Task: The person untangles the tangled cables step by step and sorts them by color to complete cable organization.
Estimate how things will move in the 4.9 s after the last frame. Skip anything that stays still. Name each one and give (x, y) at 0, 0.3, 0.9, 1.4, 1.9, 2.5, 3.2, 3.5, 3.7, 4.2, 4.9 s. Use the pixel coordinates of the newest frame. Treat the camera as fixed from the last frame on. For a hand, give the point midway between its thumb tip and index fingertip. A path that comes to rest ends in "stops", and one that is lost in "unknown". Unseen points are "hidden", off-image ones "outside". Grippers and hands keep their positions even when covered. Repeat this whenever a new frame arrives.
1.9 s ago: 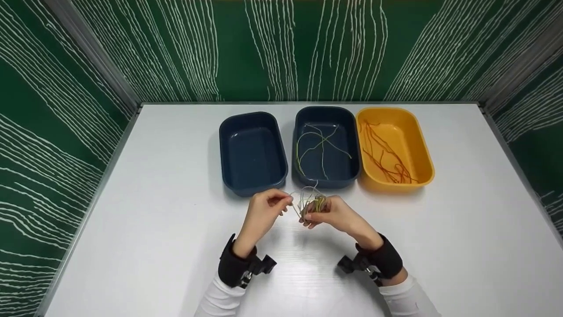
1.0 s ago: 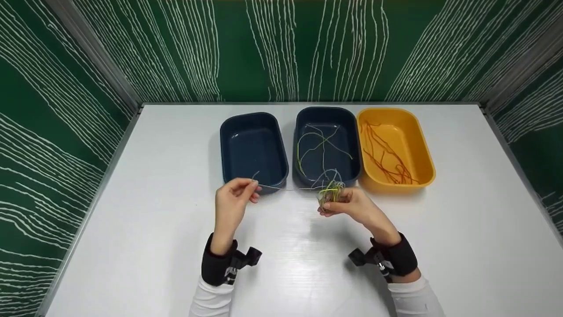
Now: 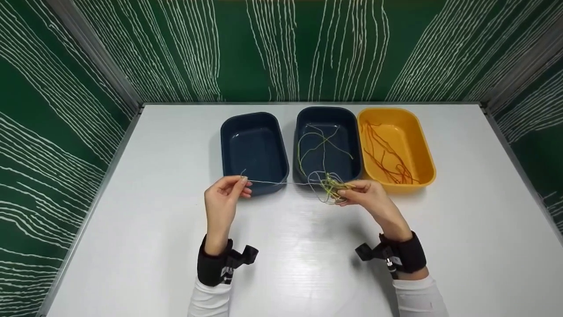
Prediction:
tangled bundle of cables: (330, 187) (333, 190) (337, 192) (344, 192) (348, 193) (351, 190) (352, 194) (351, 197) (355, 197) (390, 195) (378, 189)
thin gray cable: (284, 183) (284, 184) (286, 185) (288, 186) (288, 185) (289, 185) (290, 186) (288, 186) (288, 186) (228, 160) (229, 143)
left hand: (256, 178) (254, 177) (249, 179) (247, 179) (244, 179) (248, 177) (251, 178) (245, 179) (244, 178) (190, 175) (199, 161)
right hand: (350, 189) (352, 189) (357, 190) (361, 190) (368, 190) (373, 189) (362, 193) (363, 194) (365, 193) (395, 187) (389, 183)

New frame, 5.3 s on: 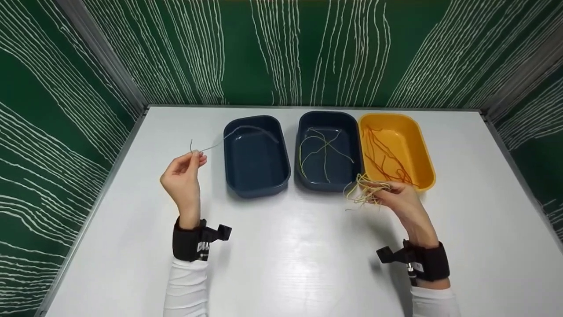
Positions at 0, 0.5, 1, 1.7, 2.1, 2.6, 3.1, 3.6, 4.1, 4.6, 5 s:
tangled bundle of cables: (369, 189) (368, 189) (367, 190) (367, 191) (366, 192) (363, 194) (356, 199) (349, 203) (350, 202) (356, 197) (359, 196)
thin gray cable: (232, 132) (243, 132) (246, 142) (246, 152) (247, 153) (248, 159) stops
left hand: (209, 151) (229, 148) (255, 166) (258, 179) (258, 179) (274, 174) (315, 191) (336, 204) (336, 206) (322, 199) (313, 195)
right hand: (384, 186) (381, 185) (382, 186) (381, 187) (382, 188) (378, 190) (370, 193) (364, 198) (362, 198) (372, 194) (373, 194)

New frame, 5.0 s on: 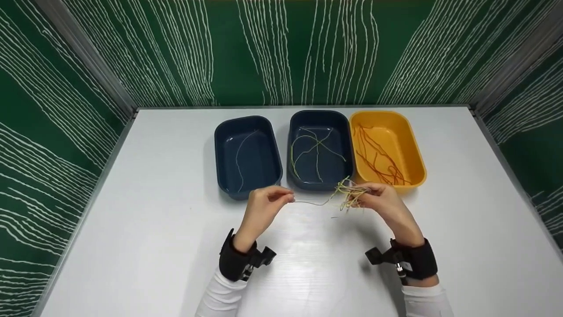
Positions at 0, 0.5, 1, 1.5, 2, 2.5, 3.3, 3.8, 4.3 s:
tangled bundle of cables: (352, 194) (354, 193) (353, 193) (353, 194) (364, 188) (369, 189) (363, 188) stops
thin gray cable: (316, 203) (311, 200) (305, 197) (296, 192) (291, 186) (278, 160) (231, 161) (218, 157) (231, 157)
left hand: (305, 194) (294, 189) (278, 188) (263, 183) (239, 179) (225, 178) (195, 174) (188, 175) (202, 169)
right hand: (366, 191) (369, 189) (369, 188) (369, 189) (380, 185) stops

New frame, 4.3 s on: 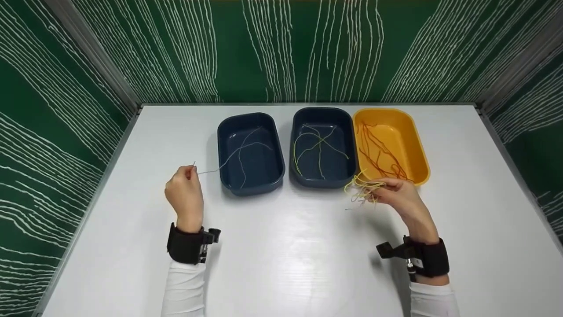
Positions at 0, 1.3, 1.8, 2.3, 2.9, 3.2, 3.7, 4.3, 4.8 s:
tangled bundle of cables: (364, 187) (362, 188) (361, 189) (359, 190) (346, 201) (342, 205) (340, 208) (340, 208) (343, 205)
thin gray cable: (233, 153) (246, 153) (241, 150) (242, 159) stops
thin yellow-green cable: hidden hidden hidden hidden (336, 190) (331, 194) (326, 197) (319, 213) (320, 216)
left hand: (205, 165) (251, 179) (254, 178) (275, 179) (306, 192) (318, 199) (330, 205) (328, 208) (324, 208)
right hand: (383, 183) (380, 185) (378, 185) (377, 186) (361, 195) (358, 198) (352, 201) (351, 201) (355, 199)

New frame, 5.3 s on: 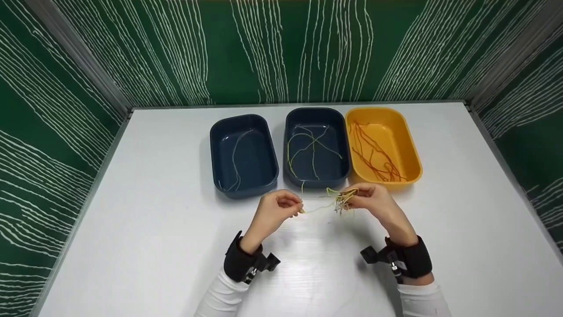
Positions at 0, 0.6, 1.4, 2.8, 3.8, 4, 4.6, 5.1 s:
tangled bundle of cables: (344, 199) (354, 188) (353, 188) (366, 184) (363, 184) stops
thin yellow-green cable: (315, 210) (307, 197) (295, 190) (275, 162) (279, 155) (289, 146) (302, 132) (302, 132)
left hand: (313, 203) (291, 195) (265, 184) (238, 176) (261, 161) (271, 153) (291, 132) (301, 129)
right hand: (354, 194) (369, 185) (370, 186) (382, 180) (380, 180) (379, 181) stops

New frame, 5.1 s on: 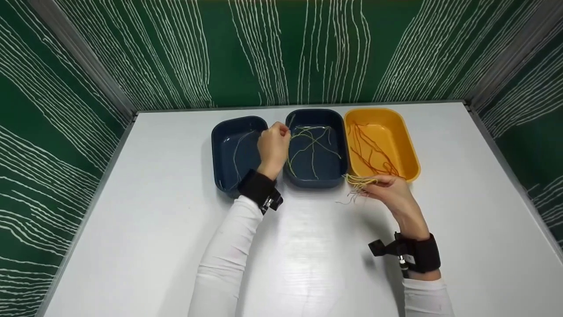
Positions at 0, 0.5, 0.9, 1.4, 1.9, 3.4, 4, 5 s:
tangled bundle of cables: (359, 185) (359, 185) (359, 186) (358, 186) (355, 188) (338, 206) (339, 204) (348, 197)
thin yellow-green cable: (300, 133) (311, 143) (310, 143) (309, 146) stops
thin gray cable: hidden hidden hidden hidden hidden (326, 202) (318, 204) (302, 209)
left hand: (299, 129) (311, 149) (309, 161) (310, 162) (327, 173) (330, 201) (319, 196) (301, 194)
right hand: (375, 181) (374, 182) (374, 183) (373, 183) (370, 185) (349, 200) (350, 199) (359, 191)

